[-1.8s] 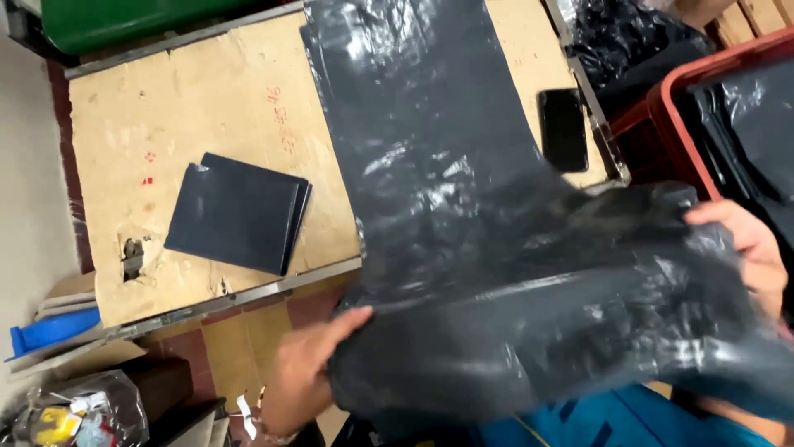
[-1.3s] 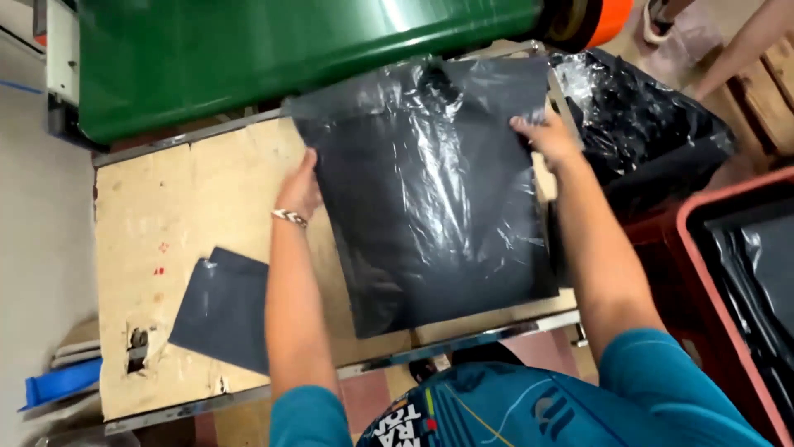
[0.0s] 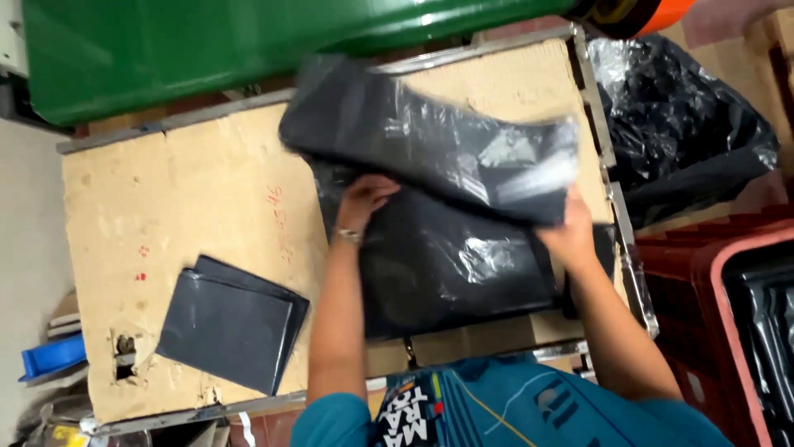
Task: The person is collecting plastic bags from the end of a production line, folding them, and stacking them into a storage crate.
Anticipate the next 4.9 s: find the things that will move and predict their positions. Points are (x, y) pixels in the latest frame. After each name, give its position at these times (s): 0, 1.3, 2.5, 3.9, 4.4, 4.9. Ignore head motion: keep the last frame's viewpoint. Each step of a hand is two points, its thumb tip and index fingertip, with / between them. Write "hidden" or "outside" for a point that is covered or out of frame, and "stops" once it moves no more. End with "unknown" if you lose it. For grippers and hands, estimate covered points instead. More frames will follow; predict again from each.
black plastic bag bundle: (447, 217) (438, 265) (487, 287) (418, 337) (214, 337) (222, 324)
folded black plastic bag bundle: (233, 325) (233, 325) (233, 325) (239, 321) (202, 395) hidden
left hand: (381, 192)/(384, 180) (343, 324)/(351, 315) (440, 236)/(442, 270) (176, 316)/(173, 318) (108, 356)/(151, 324) (187, 320)/(149, 307)
right hand: (526, 210)/(538, 189) (554, 277)/(545, 278) (505, 356)/(493, 354) (443, 340)/(449, 340) (264, 342)/(273, 328) (250, 363)/(249, 333)

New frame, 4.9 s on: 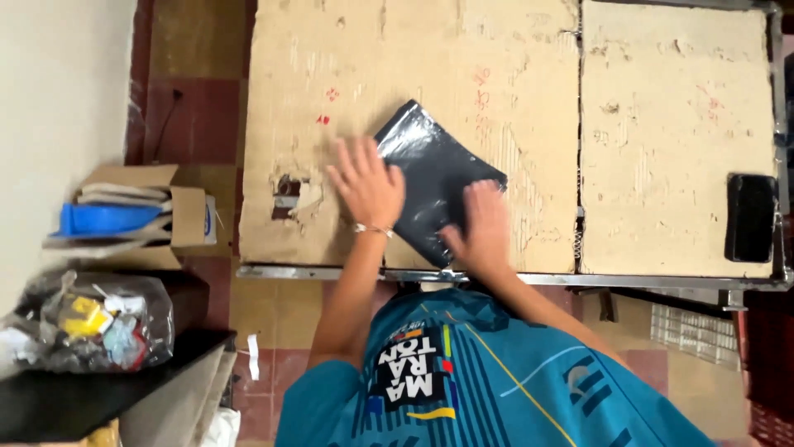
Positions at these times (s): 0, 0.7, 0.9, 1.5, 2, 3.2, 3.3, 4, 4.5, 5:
black plastic bag bundle: (434, 178) (433, 177) (509, 207) outside outside outside outside hidden hidden hidden
left hand: (388, 169)/(367, 140) (414, 137)/(388, 120) (488, 167)/(479, 152) outside outside outside (692, 282)/(697, 263) (420, 114)/(414, 110) outside outside/(397, 2)
right hand: (447, 226)/(474, 188) (444, 240)/(453, 191) (540, 209)/(566, 160) outside outside outside outside (615, 132)/(606, 127) (643, 13)/(626, 13) (644, 31)/(633, 43)

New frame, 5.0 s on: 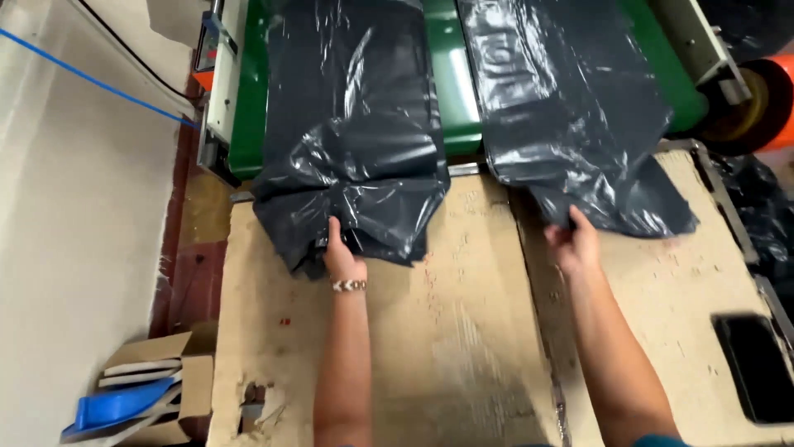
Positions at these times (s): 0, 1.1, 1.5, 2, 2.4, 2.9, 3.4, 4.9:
black plastic bag bundle: (351, 137) (366, 377) (357, 421) (355, 435) outside outside (338, 444) (300, 445)
black plastic bag bundle: (571, 112) outside stops
left hand: (332, 212)/(336, 224) (347, 307)/(330, 281) (353, 442)/(347, 437) outside (335, 434)/(346, 414) outside/(341, 432) outside outside
right hand: (568, 204)/(565, 210) (464, 418)/(480, 400) (458, 390)/(475, 384) (464, 379)/(469, 379) (451, 411)/(456, 392) (435, 420)/(434, 397) (462, 437)/(459, 413) (428, 367)/(454, 311)

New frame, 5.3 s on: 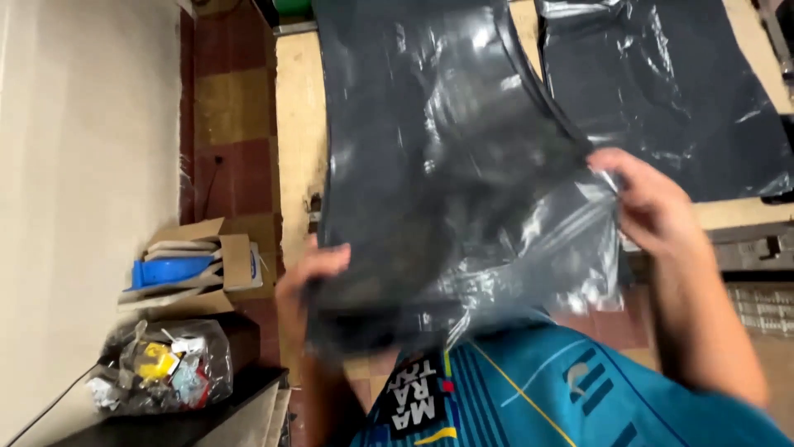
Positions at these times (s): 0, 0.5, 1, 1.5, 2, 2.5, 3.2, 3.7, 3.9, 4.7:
black plastic bag bundle: (447, 180) (433, 128) (425, 124) (429, 127) (430, 132) (425, 121) (430, 180) (443, 178) (440, 197) (432, 190)
left hand: (317, 287)/(343, 275) (311, 125)/(319, 130) (338, 139)/(335, 144) (362, 222)/(350, 224) (452, 133)/(434, 103) (397, 107)/(409, 107) (346, 160)/(332, 155) (393, 259)/(386, 259) (437, 265)/(424, 264) (366, 186)/(355, 200)
right hand: (625, 203)/(594, 170) (575, 82)/(571, 83) (495, 68)/(504, 54) (535, 191)/(546, 168) (476, 64)/(506, 41) (455, 29)/(464, 22) (520, 190)/(517, 182) (427, 261)/(411, 212) (429, 279)/(422, 254) (559, 217)/(542, 215)

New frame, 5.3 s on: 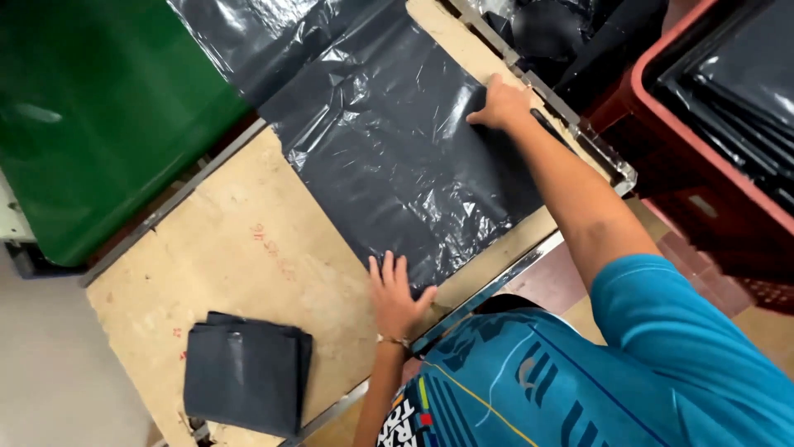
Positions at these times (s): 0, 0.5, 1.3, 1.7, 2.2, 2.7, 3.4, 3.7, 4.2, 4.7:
black plastic bag bundle: (397, 143) (394, 151) (385, 151) (397, 163) (446, 310) (389, 178) (392, 175) (399, 189) (404, 217) (405, 206)
left hand: (432, 287)/(400, 257) (450, 278)/(411, 253) (452, 294)/(411, 269) (389, 325)/(388, 315) outside (269, 222)/(286, 225) (345, 206)/(334, 192) (295, 175)/(339, 165) (309, 223)/(305, 222) (380, 303)/(369, 292)
right hand: (467, 120)/(492, 86) (452, 122)/(456, 112) (455, 152)/(462, 147) (497, 168)/(519, 127) (622, 286)/(597, 265) (405, 63)/(415, 65) (387, 77)/(398, 55) (382, 100)/(389, 86) (480, 194)/(475, 196) (437, 276)/(402, 239)

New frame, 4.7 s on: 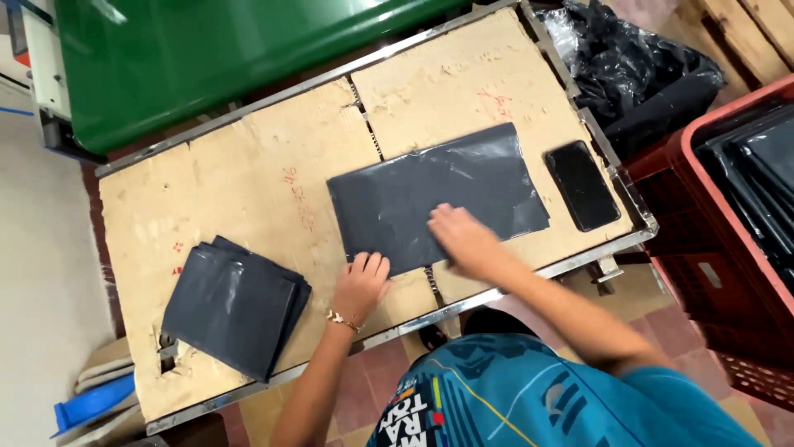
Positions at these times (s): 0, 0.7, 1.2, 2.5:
black plastic bag bundle: (437, 199) (468, 205) (481, 203) (276, 281)
left hand: (390, 278)/(385, 263) (408, 181)/(408, 201) (438, 178)/(428, 178) (118, 330)/(184, 292)
right hand: (453, 269)/(434, 222) (500, 227)/(499, 247) (501, 235)/(506, 241) (292, 304)/(315, 271)

